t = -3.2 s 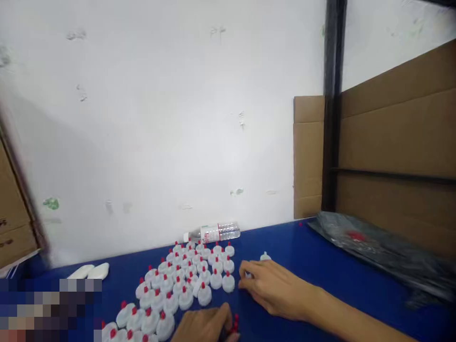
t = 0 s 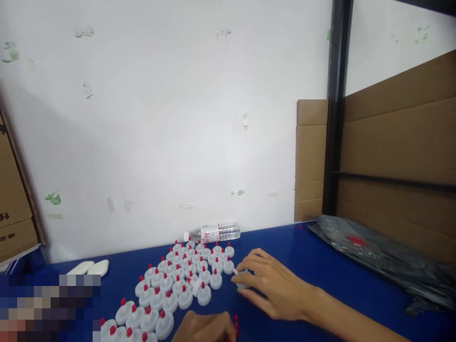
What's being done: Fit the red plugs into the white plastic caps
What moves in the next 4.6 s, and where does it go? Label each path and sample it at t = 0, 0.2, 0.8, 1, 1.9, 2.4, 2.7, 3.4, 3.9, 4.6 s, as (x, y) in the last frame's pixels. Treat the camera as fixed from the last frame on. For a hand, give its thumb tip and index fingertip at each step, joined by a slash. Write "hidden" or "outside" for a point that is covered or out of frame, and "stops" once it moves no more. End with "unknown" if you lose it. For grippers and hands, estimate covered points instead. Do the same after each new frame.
white plastic cap: (242, 280) (242, 294) (249, 275) (250, 271) hidden hidden hidden hidden hidden hidden
white plastic cap: (204, 295) (204, 295) (204, 295) (209, 295) (237, 299) (236, 305) (239, 307) (249, 272) (249, 276) (245, 291)
right hand: (242, 294)/(232, 286) (243, 296)/(237, 294) (248, 272)/(241, 271) (244, 277)/(234, 268) (236, 321)/(227, 288) (239, 321)/(227, 294) (242, 309)/(226, 297) (251, 266)/(240, 264) (246, 279)/(243, 277) (245, 294)/(240, 295)

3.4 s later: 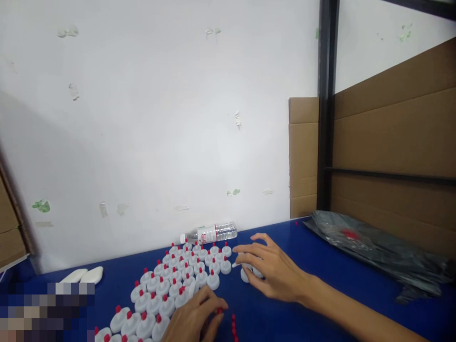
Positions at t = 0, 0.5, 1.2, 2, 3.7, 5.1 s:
white plastic cap: (246, 272) (246, 276) (243, 291) hidden hidden hidden
white plastic cap: (213, 280) (213, 280) (214, 283) (210, 303) (240, 315) (243, 283)
left hand: (216, 312)/(228, 312) (220, 317)/(230, 312) (201, 310)/(224, 283) (204, 296)/(215, 293) unknown
right hand: (248, 265)/(237, 264) (243, 278)/(240, 276) (242, 294)/(238, 295) (242, 293)/(228, 289) (241, 331)/(232, 332) (240, 286)/(237, 286)

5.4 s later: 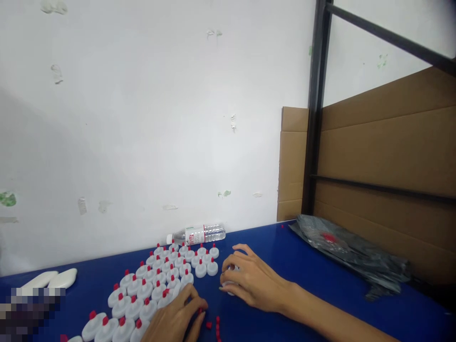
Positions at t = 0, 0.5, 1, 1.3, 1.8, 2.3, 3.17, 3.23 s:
white plastic cap: (212, 268) (212, 268) (212, 268) (212, 268) (223, 266) (224, 264) stops
left hand: (199, 308)/(208, 310) (196, 311)/(209, 312) (196, 315)/(209, 314) (197, 316)/(211, 316) (196, 306)/(209, 301) (203, 315)/(202, 325) (197, 305)/(197, 326) (196, 301)/(194, 322)
right hand: (224, 289)/(223, 287) (222, 291)/(221, 292) (228, 279)/(227, 282) (222, 277)/(215, 269) (222, 278)/(215, 268) (215, 325)/(218, 335) (233, 267)/(227, 276) (231, 271)/(224, 275)

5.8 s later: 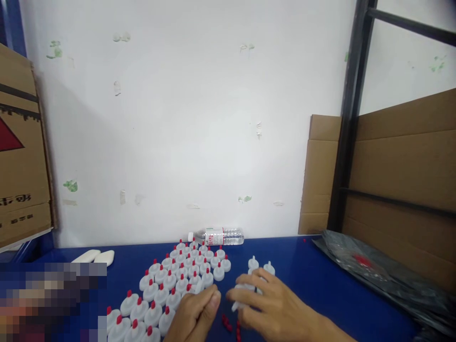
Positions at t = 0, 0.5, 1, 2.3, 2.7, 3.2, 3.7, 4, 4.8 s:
white plastic cap: (226, 265) (226, 265) (226, 265) (225, 264) (228, 286) (233, 323) (255, 292) (251, 288) (256, 306)
left hand: (220, 295)/(215, 324) (218, 301)/(224, 309) (212, 297)/(222, 299) (211, 307)/(223, 306) (218, 307)/(226, 305) (227, 313)/(220, 331) (219, 301)/(218, 314) (215, 307)/(219, 309) (213, 313)/(221, 310)
right hand: (241, 311)/(239, 321) (244, 305)/(235, 301) (244, 310)/(237, 311) (226, 268)/(225, 273) (235, 330)/(235, 322) (229, 330)/(239, 338) (247, 289)/(246, 291) (248, 280)/(253, 293) (247, 282)/(244, 288)

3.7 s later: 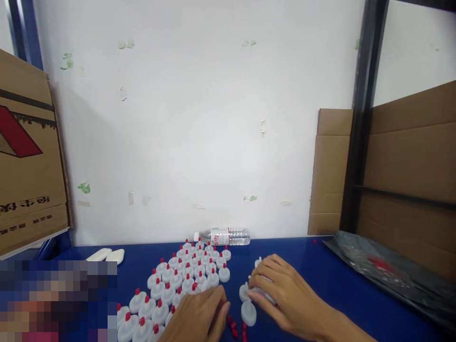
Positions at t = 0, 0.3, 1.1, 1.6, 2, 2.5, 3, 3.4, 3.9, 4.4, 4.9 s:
white plastic cap: (261, 294) (257, 290) (262, 308) stops
white plastic cap: (224, 275) (224, 275) (224, 275) (223, 275) (240, 276) (231, 298) (257, 274) (271, 261) hidden hidden hidden
white plastic cap: (226, 255) (226, 255) (226, 255) (226, 255) (226, 255) (226, 255) (226, 255) (226, 255) (226, 255) (235, 251) (226, 279)
left hand: (223, 302)/(223, 316) (220, 308)/(224, 310) (218, 313)/(226, 311) (217, 299)/(224, 305) (213, 290)/(219, 298) (222, 299)/(222, 318) (221, 297)/(224, 311) (214, 298)/(226, 294) (217, 304)/(225, 307) (216, 296)/(223, 302) (217, 285)/(220, 295)
right hand: (252, 291)/(251, 293) (253, 282)/(259, 296) (252, 284)/(249, 290) (229, 290)/(219, 277) (231, 286)/(232, 282) (231, 301)/(240, 316) (258, 243)/(264, 249) (257, 246)/(266, 255) (236, 256)/(229, 252) (225, 258)/(231, 255) (222, 309)/(214, 277)

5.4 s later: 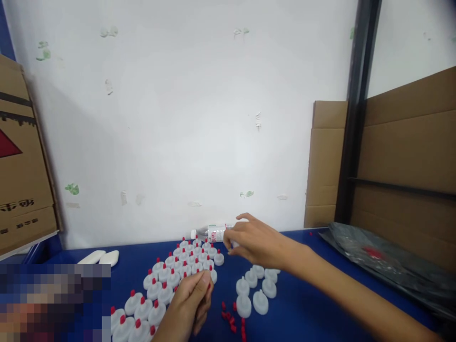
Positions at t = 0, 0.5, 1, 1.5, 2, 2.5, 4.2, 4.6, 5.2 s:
white plastic cap: (234, 245) (248, 256) hidden hidden hidden hidden hidden hidden hidden
white plastic cap: (219, 259) (219, 259) (218, 259) (221, 274) (219, 284) (212, 281) (214, 276) hidden hidden
left hand: (211, 270)/(207, 302) (214, 298)/(217, 302) (216, 299)/(220, 305) (215, 284)/(214, 283) (214, 274)/(214, 295) (214, 273)/(214, 301) (211, 304)/(220, 305) (210, 305)/(220, 302) (209, 280)/(214, 284)
right hand: (233, 252)/(228, 250) (237, 246)/(243, 255) (218, 266)/(214, 260) (222, 289)/(213, 262) (219, 298)/(212, 282) (232, 284)/(226, 298) (218, 277)/(213, 272) unknown

